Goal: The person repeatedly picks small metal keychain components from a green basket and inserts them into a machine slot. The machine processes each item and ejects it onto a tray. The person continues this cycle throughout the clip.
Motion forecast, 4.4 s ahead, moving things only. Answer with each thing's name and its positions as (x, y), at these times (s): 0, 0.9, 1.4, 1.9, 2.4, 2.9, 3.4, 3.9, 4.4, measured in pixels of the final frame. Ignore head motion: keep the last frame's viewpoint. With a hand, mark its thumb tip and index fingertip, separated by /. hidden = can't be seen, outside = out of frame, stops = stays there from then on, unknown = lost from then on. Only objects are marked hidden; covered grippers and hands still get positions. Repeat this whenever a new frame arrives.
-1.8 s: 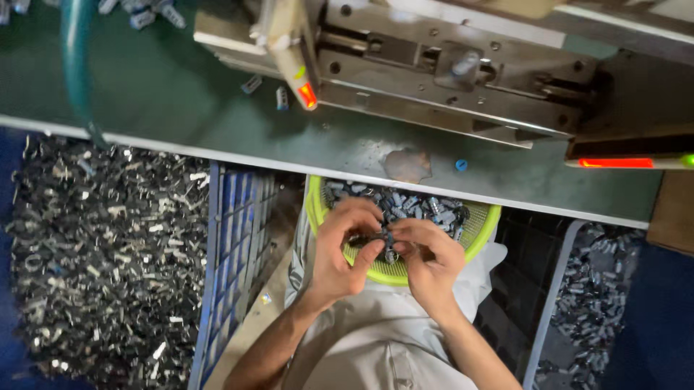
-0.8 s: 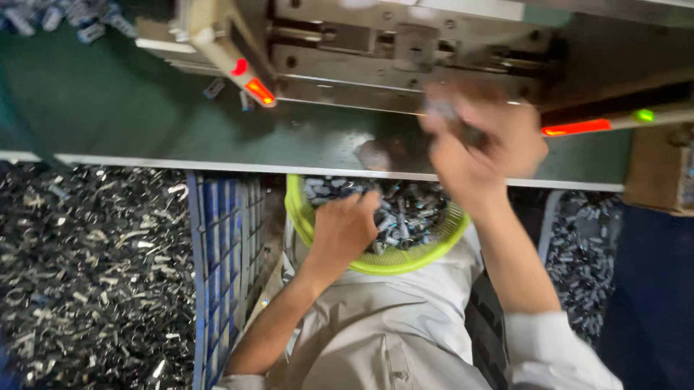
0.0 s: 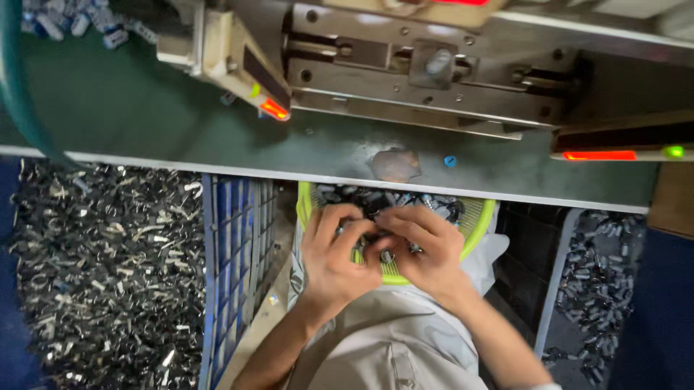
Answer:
small grey and blue component: hidden (461, 137) (432, 54) (429, 66) (429, 66) hidden hidden hidden hidden
small grey and blue component: hidden hidden hidden (395, 252) (411, 232) (454, 155) (438, 64) stops
small grey and blue component: hidden hidden hidden hidden hidden hidden hidden (391, 236) (421, 218)
thin metal clip: hidden hidden hidden hidden hidden hidden hidden (370, 240) (162, 347)
left hand: (366, 242)/(367, 231) (352, 275)/(347, 260) (393, 227)/(398, 219) (385, 260)/(398, 262) (386, 242)/(393, 232) (369, 238)/(373, 227) (346, 238)/(351, 243) (380, 242)/(373, 235) (321, 273)/(336, 273)
right hand: (394, 232)/(390, 219) (457, 135)/(484, 135) (453, 74)/(449, 70) (407, 250)/(400, 237) (416, 239)/(431, 230) (456, 153)/(479, 152) (461, 133)/(451, 126) (399, 239)/(407, 232) (421, 218)/(436, 207)

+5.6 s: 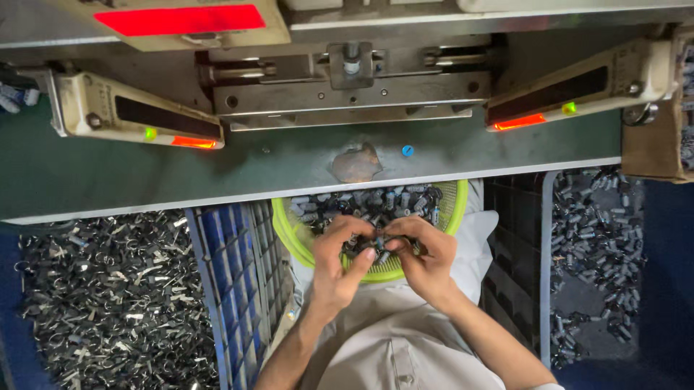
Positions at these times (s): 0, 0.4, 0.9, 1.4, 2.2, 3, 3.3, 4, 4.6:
small grey and blue component: (380, 243) (395, 222) (354, 60) (353, 62) (353, 62) hidden hidden hidden hidden
small grey and blue component: hidden hidden hidden hidden (376, 214) (442, 123) (416, 176) (636, 178) hidden
left hand: (373, 249)/(369, 236) (353, 269)/(361, 255) (328, 264)/(342, 260) (312, 254)/(311, 244) (280, 290)/(274, 275) (372, 214)/(353, 208) (358, 221)/(353, 218) (322, 231)/(328, 215) (352, 226)/(352, 213)
right hand: (392, 239)/(399, 229) (396, 227)/(407, 218) (385, 71)/(372, 53) (336, 245)/(331, 222) (376, 219)/(396, 209) (426, 139)/(442, 104) (413, 196)/(421, 161) (616, 168)/(643, 162) (383, 232)/(378, 214)

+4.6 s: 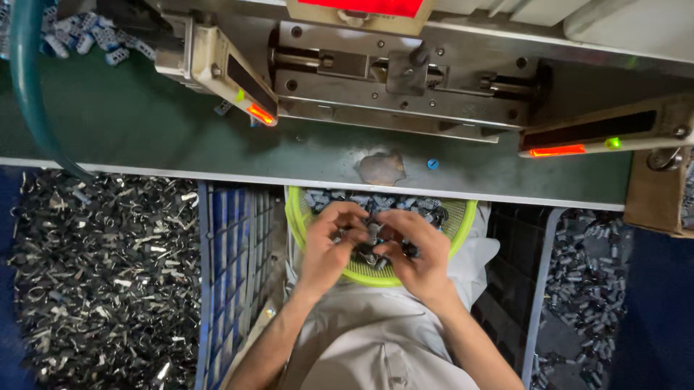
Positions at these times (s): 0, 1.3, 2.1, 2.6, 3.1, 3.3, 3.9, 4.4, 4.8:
small grey and blue component: (373, 229) (418, 74) (421, 75) hidden hidden hidden hidden hidden hidden
small grey and blue component: hidden hidden (381, 234) (415, 64) (404, 71) (404, 71) (404, 71) hidden hidden
small grey and blue component: hidden hidden hidden hidden hidden hidden (402, 235) (411, 66) (407, 74)
left hand: (359, 229)/(361, 216) (329, 242)/(345, 254) (359, 267)/(364, 248) (355, 250)/(351, 244) (362, 210)/(363, 199) (357, 228)/(358, 222) (378, 266)/(375, 258) (334, 257)/(352, 260) (331, 261)/(346, 262)
right hand: (390, 240)/(390, 221) (450, 104)/(428, 93) (384, 238)/(398, 226) (440, 82)/(431, 73) (428, 155)/(419, 152) (399, 235)/(401, 228) (399, 236)/(412, 227) (434, 86)/(427, 73) (418, 155)/(416, 142)

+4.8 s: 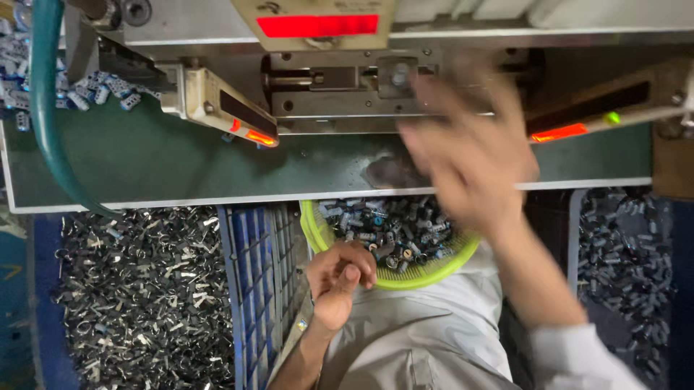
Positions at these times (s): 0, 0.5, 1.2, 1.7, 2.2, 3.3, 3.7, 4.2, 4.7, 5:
small grey and blue component: hidden (393, 244) (395, 75) (384, 73) (384, 73) hidden hidden hidden hidden hidden
small grey and blue component: hidden hidden hidden hidden hidden (402, 241) (429, 200) (404, 75) stops
small grey and blue component: hidden hidden hidden hidden hidden hidden hidden hidden (384, 247) (397, 241)
left hand: (350, 268)/(365, 268) (378, 256)/(375, 246) (373, 247)/(375, 232) (359, 217)/(363, 214) (375, 251)/(379, 251) (392, 250)/(388, 244) (367, 250)/(371, 243) (355, 258)/(367, 267) (376, 257)/(366, 245) (381, 255)/(379, 246)
right hand: (420, 154)/(416, 143) (405, 245)/(405, 237) (416, 91)/(420, 84) (429, 117)/(417, 118) (384, 236)/(383, 214) (402, 251)/(422, 237) (427, 203)/(448, 185) (437, 126)/(416, 115) (389, 247)/(387, 235) (398, 244)/(414, 233)

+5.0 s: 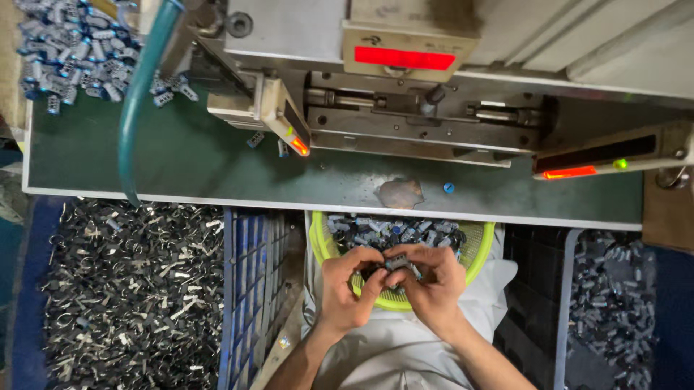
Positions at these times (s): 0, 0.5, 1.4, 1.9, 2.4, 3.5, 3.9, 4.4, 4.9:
small grey and blue component: (397, 262) (448, 165) (426, 108) (426, 108) hidden hidden hidden hidden hidden
small grey and blue component: hidden hidden hidden (385, 265) (418, 233) (437, 105) (437, 105) hidden hidden
small grey and blue component: hidden hidden hidden hidden hidden (382, 267) (399, 268) (401, 259) (443, 94)
left hand: (383, 274)/(381, 265) (350, 282)/(360, 278) (342, 236)/(340, 224) (376, 267)/(373, 260) (360, 279)/(355, 271) (368, 273)/(371, 269) (383, 277)/(382, 267) (337, 328)/(340, 304) (371, 239)/(361, 242)
right hand: (398, 265)/(415, 256) (456, 166)/(467, 167) (366, 234)/(361, 214) (392, 267)/(403, 259) (405, 252)/(420, 227) (386, 269)/(390, 248) (404, 269)/(420, 262) (404, 260)/(416, 254) (461, 101)/(461, 97)

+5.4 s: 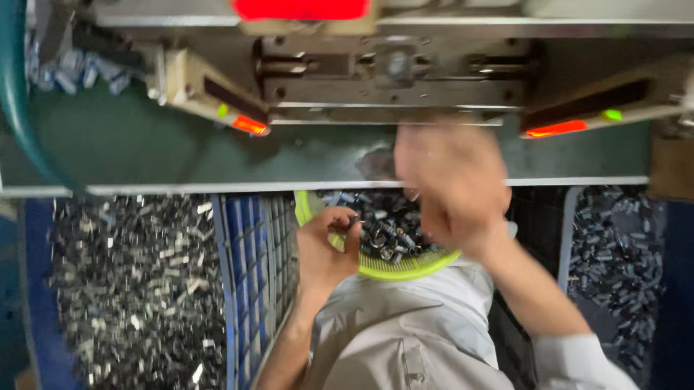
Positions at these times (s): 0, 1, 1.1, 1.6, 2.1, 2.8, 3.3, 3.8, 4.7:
small grey and blue component: hidden (434, 182) (436, 131) (406, 63) (406, 63) hidden hidden hidden hidden
small grey and blue component: hidden hidden hidden hidden (401, 235) (453, 121) (390, 49) (402, 60) hidden
small grey and blue component: hidden hidden hidden hidden hidden hidden hidden (391, 236) (402, 70)
left hand: (358, 227)/(351, 224) (351, 230)/(348, 226) (350, 228)/(353, 225) (335, 243)/(343, 243) (382, 247)/(377, 234) (359, 301)/(367, 275) (376, 200)/(365, 208) (380, 243)/(378, 233) (359, 253)/(367, 252)
right hand: (423, 179)/(401, 160) (437, 176)/(459, 171) (451, 130)/(465, 125) (418, 149)/(407, 139) (407, 238)/(416, 228) (443, 129)/(450, 128) (423, 65)/(404, 61) (411, 237)/(405, 228) (438, 100)/(427, 87)

